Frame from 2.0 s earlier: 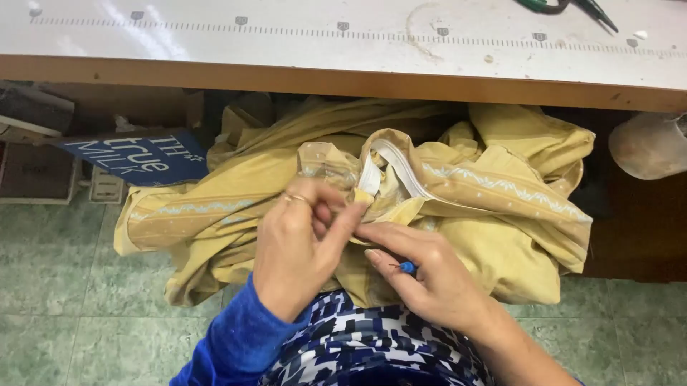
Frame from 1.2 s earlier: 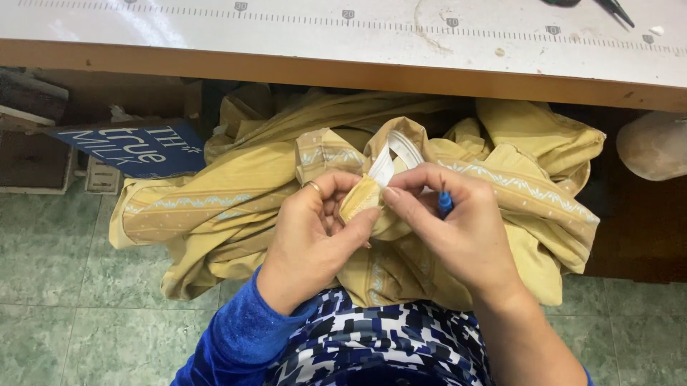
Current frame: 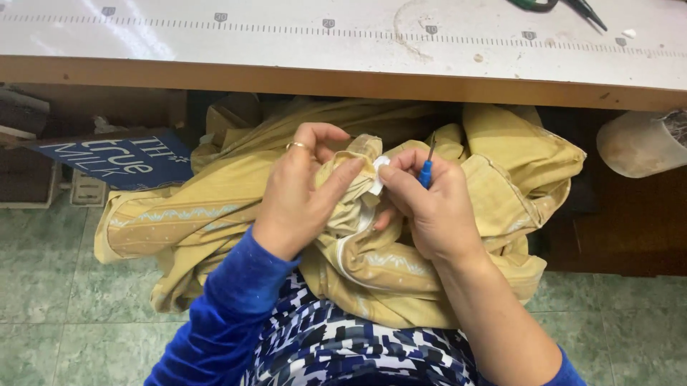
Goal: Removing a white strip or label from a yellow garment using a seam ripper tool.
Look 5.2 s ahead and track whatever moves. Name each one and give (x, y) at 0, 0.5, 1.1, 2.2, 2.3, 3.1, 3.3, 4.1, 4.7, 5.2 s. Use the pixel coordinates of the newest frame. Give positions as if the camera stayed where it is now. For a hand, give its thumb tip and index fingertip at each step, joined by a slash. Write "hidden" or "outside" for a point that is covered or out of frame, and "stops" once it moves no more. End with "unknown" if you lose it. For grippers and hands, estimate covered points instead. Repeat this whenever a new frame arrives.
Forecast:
blue-handled seam ripper: (427, 169) (433, 181) (429, 189) (436, 205) (437, 210) (434, 225) stops
left hand: (358, 162)/(342, 142) (359, 188)/(356, 180) (353, 184)/(359, 168) (357, 205)/(369, 201) (366, 210)/(368, 204) (374, 207)/(362, 196) (376, 206)/(361, 200) (357, 204)/(369, 194) (354, 195)/(362, 176) (379, 216)/(367, 216)
right hand: (381, 167)/(388, 181) (384, 173)/(393, 184) (382, 181)/(390, 193) (387, 198)/(391, 200) (387, 202)/(391, 202) (390, 214)/(395, 223) (389, 212)/(394, 220) (391, 219)/(395, 224) (393, 223)/(397, 226) (387, 217)/(394, 225)

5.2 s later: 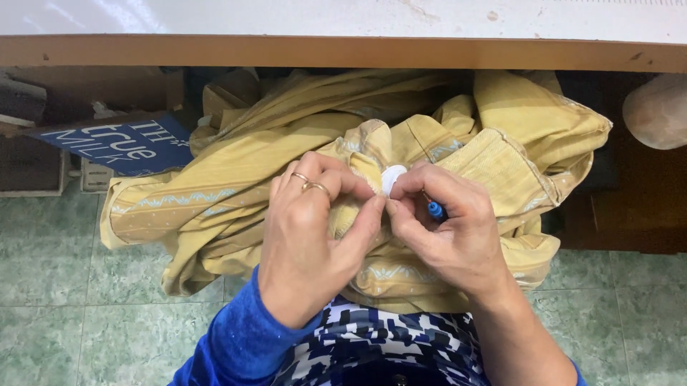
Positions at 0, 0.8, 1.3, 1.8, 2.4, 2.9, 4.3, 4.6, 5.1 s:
blue-handled seam ripper: (434, 208) (431, 229) hidden hidden hidden (443, 188) hidden hidden (403, 190)
left hand: (378, 201)/(365, 201) (375, 181)/(373, 181) (377, 185)/(373, 184) (375, 184)/(371, 184) (396, 201)/(393, 202) (385, 187)/(379, 189) (374, 188)/(369, 188) (376, 192)/(373, 192) (386, 203)/(383, 200)
right hand: (388, 201)/(396, 209) (431, 196)/(393, 175) (403, 213)/(392, 182) (402, 213)/(389, 183) (417, 184)/(418, 213) (405, 185)/(412, 194) (401, 204)/(394, 192) (402, 203)/(397, 194) (405, 180)/(409, 205)

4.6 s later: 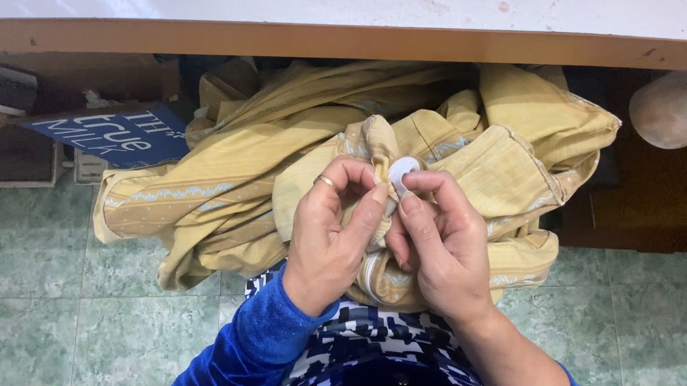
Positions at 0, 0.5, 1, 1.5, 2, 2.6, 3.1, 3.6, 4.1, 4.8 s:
blue-handled seam ripper: hidden (408, 188) (435, 192) (429, 199) hidden hidden (405, 224) (411, 183) (432, 202) hidden
left hand: (380, 190)/(377, 190) (390, 202)/(386, 199) (374, 185)/(370, 185) (377, 189)/(370, 196) (377, 187)/(369, 193) (379, 193)/(373, 199) (388, 203)/(382, 205) (384, 201)/(379, 202) (390, 192)/(372, 197) (377, 185)/(374, 192)
right hand: (407, 202)/(401, 192) (410, 179)/(413, 204) (400, 184)/(404, 192) (400, 190)/(399, 196) (398, 206)/(391, 187) (401, 207)/(399, 194) (411, 197)/(414, 211) (402, 188)/(405, 201) (400, 191)/(406, 203) (398, 214)/(397, 187)

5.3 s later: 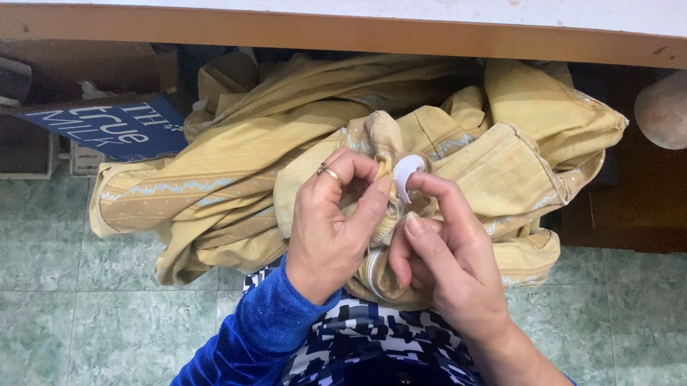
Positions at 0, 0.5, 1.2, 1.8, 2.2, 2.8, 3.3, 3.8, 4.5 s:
blue-handled seam ripper: hidden hidden hidden (422, 214) (461, 189) hidden hidden hidden hidden
left hand: (385, 182)/(379, 190) (390, 187)/(382, 194) (393, 197)/(393, 200) (405, 212)/(395, 221) (394, 189)/(381, 202) (397, 181)/(387, 195) (391, 178)/(387, 191) (391, 182)/(387, 192) (393, 194)/(390, 204)
right hand: (410, 222)/(401, 188) (407, 213)/(403, 190) (422, 217)/(422, 207) (433, 190)/(432, 214) (428, 184)/(430, 195) (434, 192)/(411, 181) (414, 205)/(412, 182) (413, 206)/(410, 183) (420, 206)/(421, 197)

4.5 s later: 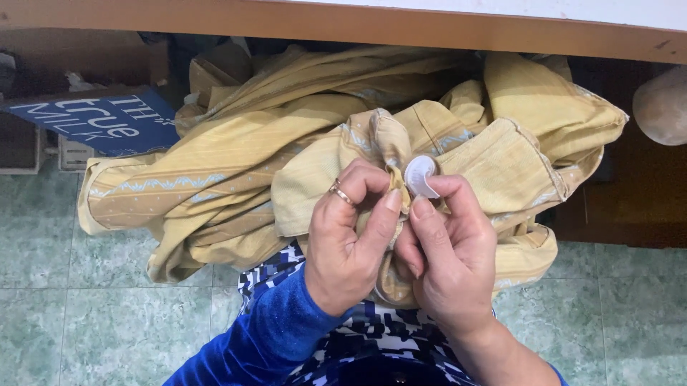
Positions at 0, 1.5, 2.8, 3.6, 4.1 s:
left hand: (393, 194)/(390, 204) (398, 198)/(397, 207) (408, 183)/(396, 199) (410, 178)/(397, 194) (410, 183)/(404, 196)
right hand: (420, 206)/(421, 196) (425, 212)/(428, 206) (426, 187)/(426, 195) (431, 211)/(419, 186) (432, 204)/(421, 185)

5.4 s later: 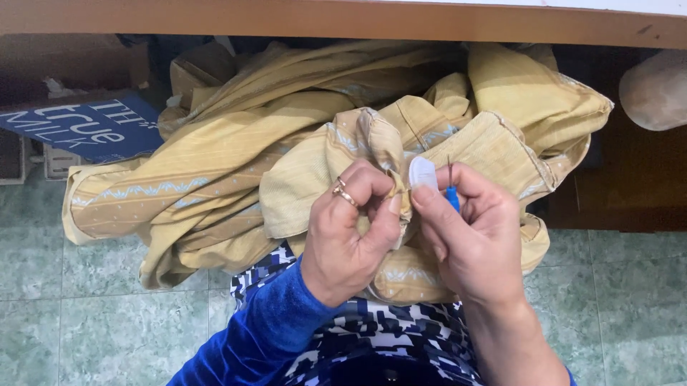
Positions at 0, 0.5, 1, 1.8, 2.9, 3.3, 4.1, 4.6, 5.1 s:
right hand: (420, 189)/(418, 197) (415, 193)/(411, 194) (430, 209)/(417, 191) (419, 214)/(410, 193) (429, 195)/(415, 200) (424, 190)/(423, 200) (446, 215)/(422, 191) (421, 217)/(408, 202) (420, 217)/(408, 204)

